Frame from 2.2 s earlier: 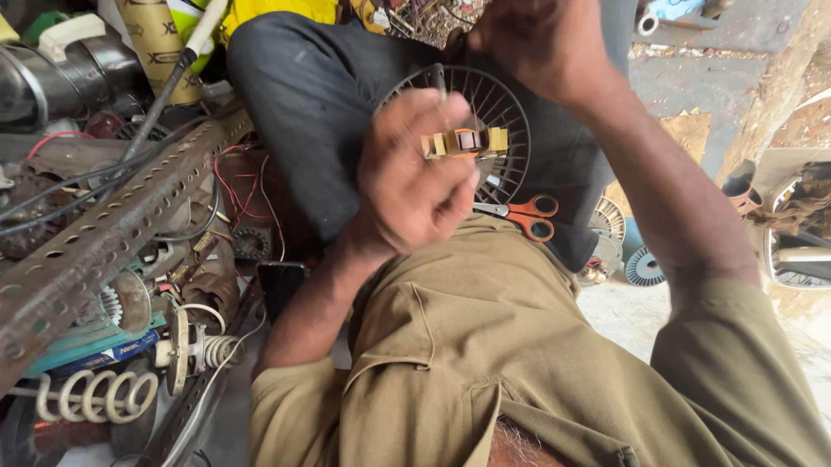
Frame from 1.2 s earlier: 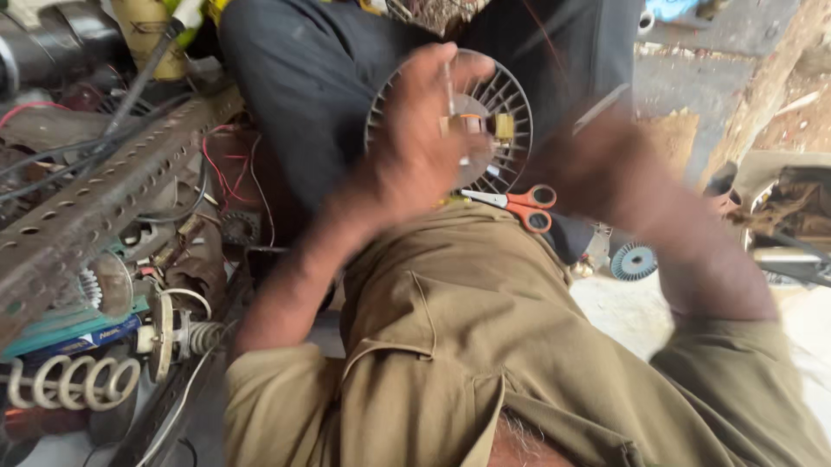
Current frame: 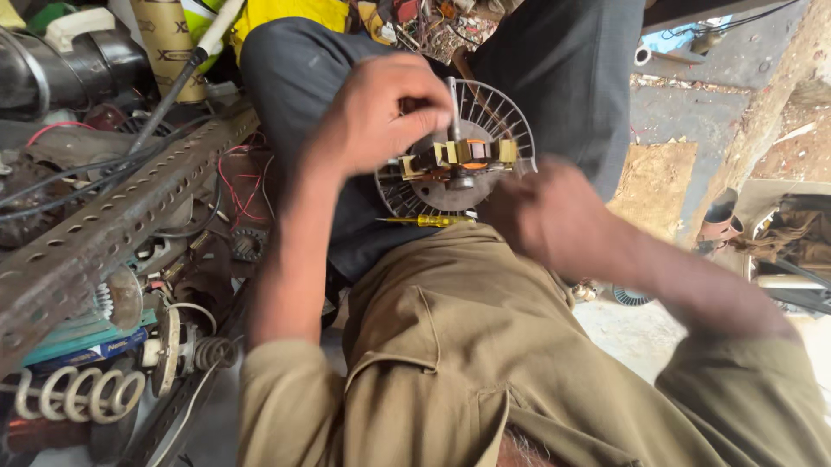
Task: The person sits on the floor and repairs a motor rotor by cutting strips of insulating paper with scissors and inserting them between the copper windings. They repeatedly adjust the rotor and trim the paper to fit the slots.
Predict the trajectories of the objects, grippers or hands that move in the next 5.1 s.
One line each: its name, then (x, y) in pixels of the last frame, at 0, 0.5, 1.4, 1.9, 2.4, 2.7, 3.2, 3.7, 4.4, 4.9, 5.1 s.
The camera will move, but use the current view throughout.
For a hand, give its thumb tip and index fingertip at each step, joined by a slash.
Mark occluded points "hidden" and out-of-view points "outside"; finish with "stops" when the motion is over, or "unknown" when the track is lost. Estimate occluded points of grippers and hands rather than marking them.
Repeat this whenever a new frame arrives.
motor rotor with shaft and copper windings: (454, 153) (454, 151) (464, 144) (473, 142) (463, 154) (462, 144) (465, 144) (471, 141) (473, 151) (474, 144) (454, 148)
thin copper wire: (470, 78) hidden hidden hidden hidden (575, 24) (527, 63) (489, 94) (503, 61) (514, 35) (512, 36)
left hand: (476, 110)/(476, 100) (484, 105)/(478, 88) (461, 181)/(467, 161) (473, 167)/(467, 161) (501, 127)/(498, 110) (485, 203)/(488, 184) (504, 198)/(508, 183) (487, 173)/(478, 162) (484, 107)/(472, 102) (474, 174)/(471, 173) (483, 96)/(476, 77)
right hand: (522, 202)/(509, 188) (481, 129)/(489, 123) (513, 115)/(522, 104) (548, 134)/(543, 134) (558, 68)/(564, 59) (540, 113)/(556, 105) (589, 97)/(602, 88) (517, 46)/(519, 42) (478, 68)/(479, 62) (496, 103)/(497, 93) (489, 106)/(497, 89)

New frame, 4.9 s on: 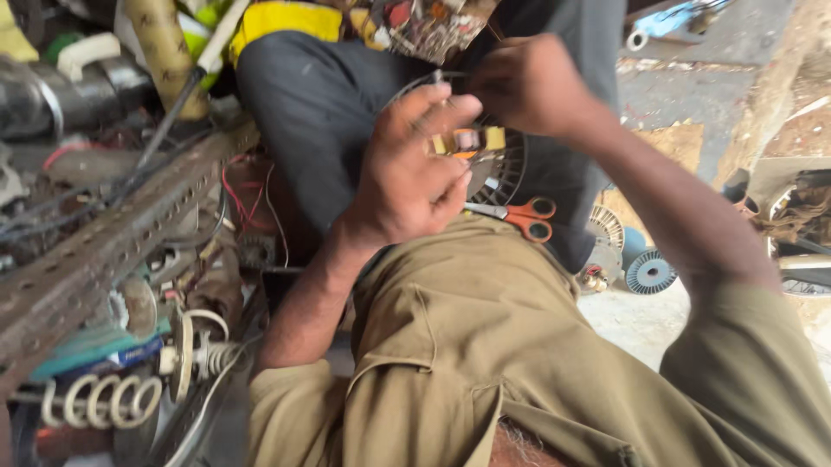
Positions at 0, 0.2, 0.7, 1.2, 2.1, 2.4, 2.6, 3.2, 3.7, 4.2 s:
motor rotor with shaft and copper windings: (457, 140) (441, 146) (457, 151) (452, 135) (447, 145) (439, 151) (456, 133) (449, 148) (436, 158) (455, 149)
thin copper wire: (493, 32) (491, 34) (485, 38) (479, 42) (465, 94) (469, 87) (472, 81) (482, 62) (502, 68) (523, 75)
left hand: (460, 169)/(456, 168) (464, 93)/(457, 76) (470, 111)/(454, 105) (453, 149)/(457, 136) (462, 204)/(458, 194) (477, 105)/(460, 93) (454, 153)/(446, 141) (452, 128)/(447, 126) (452, 102)/(447, 94) (479, 117)/(470, 118)
right hand: (482, 100)/(482, 91) (474, 103)/(480, 86) (477, 69)/(479, 65) (467, 96)/(466, 81) (472, 55)/(481, 54) (465, 128)/(472, 126) (537, 199)/(499, 186) (508, 203)/(493, 192) (480, 124)/(479, 105) (565, 89)/(580, 78)

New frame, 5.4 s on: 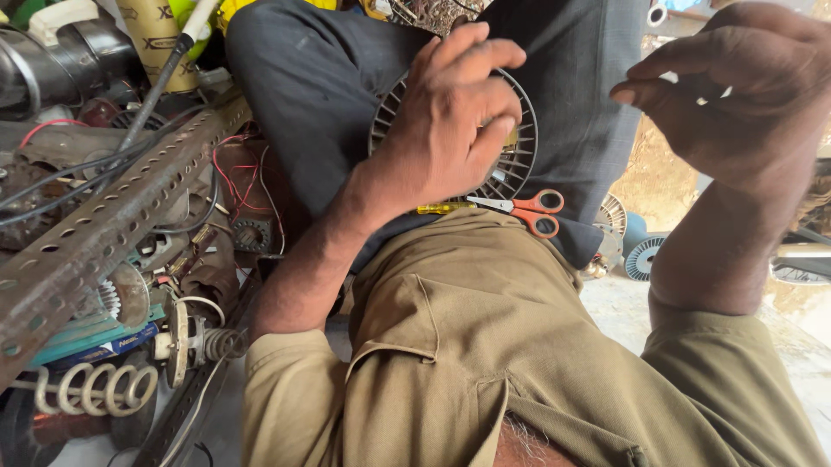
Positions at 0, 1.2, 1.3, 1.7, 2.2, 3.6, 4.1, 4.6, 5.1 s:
thin copper wire: hidden (512, 95) (503, 96) (506, 69) (511, 27) hidden hidden hidden hidden
left hand: (501, 121)/(498, 127) (479, 171)/(469, 175) (474, 166)/(469, 162) (498, 100)/(475, 89) (465, 162)/(471, 152) (484, 75)/(463, 67) (472, 115)/(468, 108) (469, 170)/(471, 158) (466, 178)/(467, 167)
right hand: (625, 92)/(656, 73) (530, 67)/(537, 56) (524, 70)/(529, 61) (521, 42)/(527, 30) (491, 98)/(495, 83) (499, 42)/(508, 42) (499, 62)/(500, 50) (504, 95)/(504, 83) (533, 118)/(538, 114)

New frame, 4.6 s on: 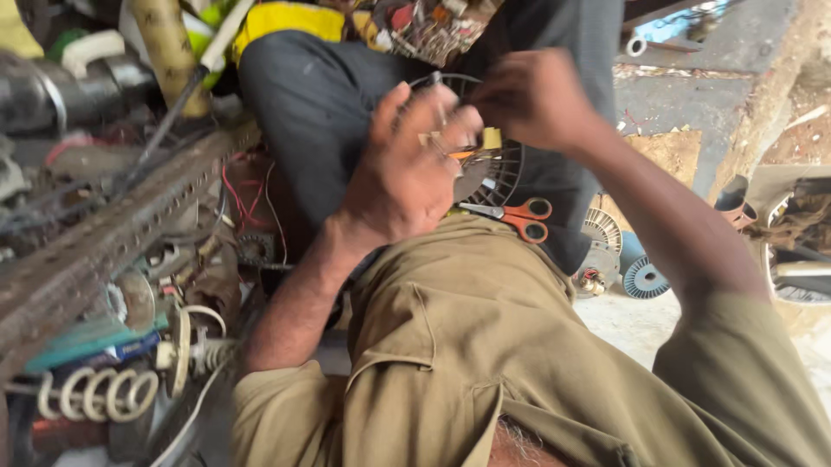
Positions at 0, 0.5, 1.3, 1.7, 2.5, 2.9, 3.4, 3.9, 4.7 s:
thin copper wire: hidden hidden hidden hidden hidden hidden (476, 77) (517, 55) (486, 87)
left hand: (452, 174)/(453, 163) (450, 184)/(451, 173) (456, 118)/(443, 115) (451, 179)/(453, 167) (453, 118)/(444, 118) (455, 170)/(454, 156) (439, 112)/(431, 105) (438, 124)/(444, 114) (447, 119)/(438, 111)
right hand: (483, 110)/(482, 99) (512, 129)/(515, 125) (476, 77)/(475, 65) (490, 132)/(492, 121) (485, 67)/(477, 62) (493, 143)/(502, 136) (476, 217)/(459, 199) (490, 148)/(495, 144) (455, 77)/(457, 70)

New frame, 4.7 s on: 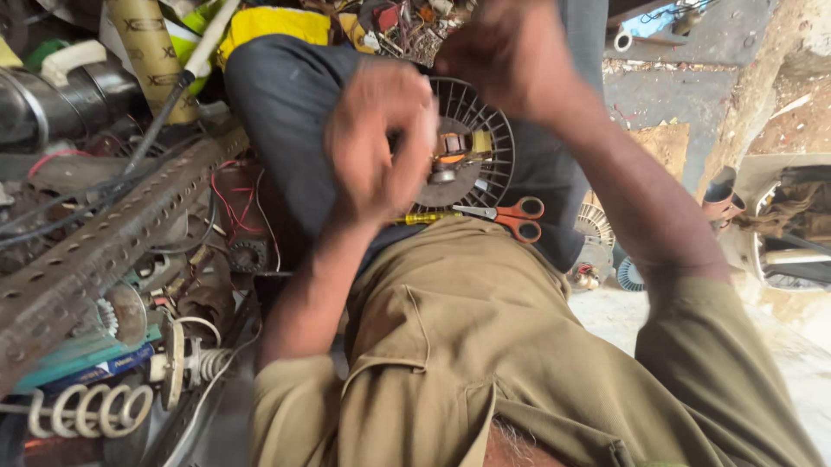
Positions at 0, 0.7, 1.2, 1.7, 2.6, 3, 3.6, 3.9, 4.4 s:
motor rotor with shaft and copper windings: (448, 147) (442, 140) (450, 133) (451, 141) (426, 152) (452, 146) (452, 150) (442, 147) (440, 143)
thin copper wire: (480, 82) (461, 101) hidden hidden (477, 62) hidden hidden hidden hidden
left hand: (441, 116)/(432, 107) (458, 171)/(448, 164) (480, 172)/(474, 163) (458, 143)/(447, 142) (459, 102)/(455, 91) (451, 112)/(442, 102) (445, 120)/(439, 120) (452, 113)/(455, 104) (464, 87)/(440, 75)
right hand: (449, 71)/(451, 65) (473, 70)/(483, 68) (557, 58)/(576, 50) (475, 29)/(476, 28) (481, 157)/(480, 154) (472, 71)/(468, 63) (472, 77)/(469, 71) (487, 196)/(476, 186) (471, 79)/(468, 75)

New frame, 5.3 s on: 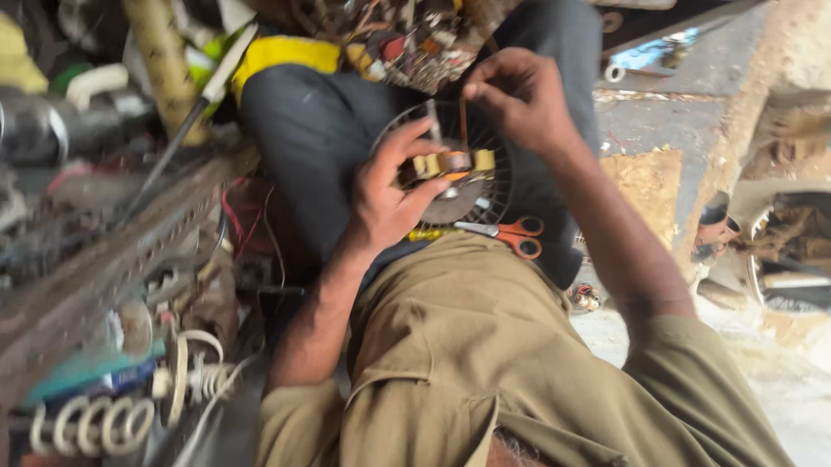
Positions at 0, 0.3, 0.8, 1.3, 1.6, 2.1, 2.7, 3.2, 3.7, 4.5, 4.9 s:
motor rotor with shaft and copper windings: (445, 162) (420, 186) (435, 178) (435, 175) (435, 175) (435, 175) (435, 175) (434, 172) (442, 171) (453, 177) (452, 171)
thin copper wire: (464, 119) (435, 143) (454, 139) hidden hidden hidden hidden hidden hidden hidden hidden
left hand: (441, 182)/(420, 123) (408, 199)/(383, 150) (407, 190)/(399, 155) (287, 152)/(281, 131) (307, 176)/(302, 163) (344, 168)/(341, 162) (327, 162)/(316, 145) (436, 189)/(404, 120) (437, 195)/(430, 176) (377, 169)/(371, 149) (433, 195)/(420, 187)
right hand: (470, 97)/(474, 96) (464, 90)/(459, 95) (477, 107)/(470, 101) outside outside outside (528, 96)/(539, 83) (467, 194)/(474, 152) (464, 194)/(478, 179) (453, 147)/(434, 148) (449, 139)/(447, 131)

